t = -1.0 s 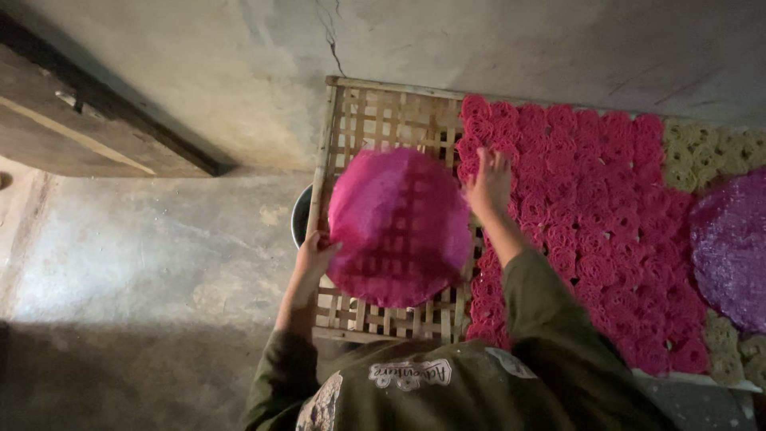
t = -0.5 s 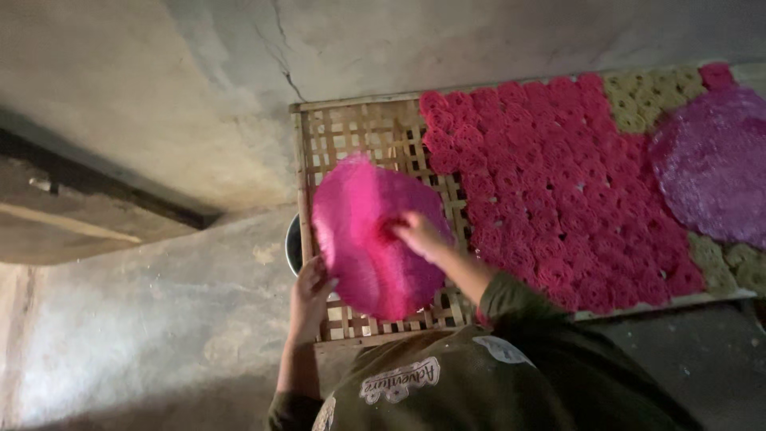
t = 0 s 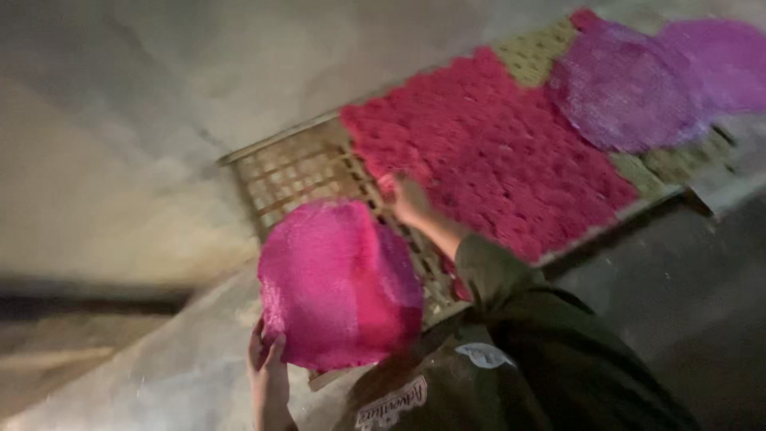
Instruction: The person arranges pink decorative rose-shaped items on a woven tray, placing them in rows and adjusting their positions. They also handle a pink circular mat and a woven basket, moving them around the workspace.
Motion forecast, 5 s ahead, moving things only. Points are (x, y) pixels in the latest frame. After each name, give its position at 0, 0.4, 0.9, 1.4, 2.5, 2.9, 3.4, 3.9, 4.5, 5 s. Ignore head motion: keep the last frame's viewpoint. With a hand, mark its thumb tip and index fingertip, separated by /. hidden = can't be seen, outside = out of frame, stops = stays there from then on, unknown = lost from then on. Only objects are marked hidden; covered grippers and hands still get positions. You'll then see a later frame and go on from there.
pink round woven plastic mat: (340, 285) (432, 228) (648, 204) (594, 117) (590, 104) (690, 45) (679, 67) outside outside outside
purple-pink round plastic mats: (628, 90) (628, 90) (628, 90) (628, 90) (602, 88) (699, 43) (684, 67) outside outside outside
light magenta round plastic mat: (722, 65) (722, 65) (722, 65) (722, 65) (722, 65) (722, 65) (677, 72) outside outside outside
left hand: (281, 335)/(270, 313) (467, 258)/(466, 245) (656, 214)/(650, 190) (583, 132)/(553, 126) (580, 137)/(562, 127) (571, 155)/(549, 149) (685, 83)/(671, 67) unknown
right hand: (381, 196)/(380, 183) (519, 255)/(508, 224) (698, 174)/(689, 162) (662, 85)/(661, 83) (643, 89)/(643, 90) (748, 43)/(750, 36) (731, 58)/(724, 57) outside outside outside

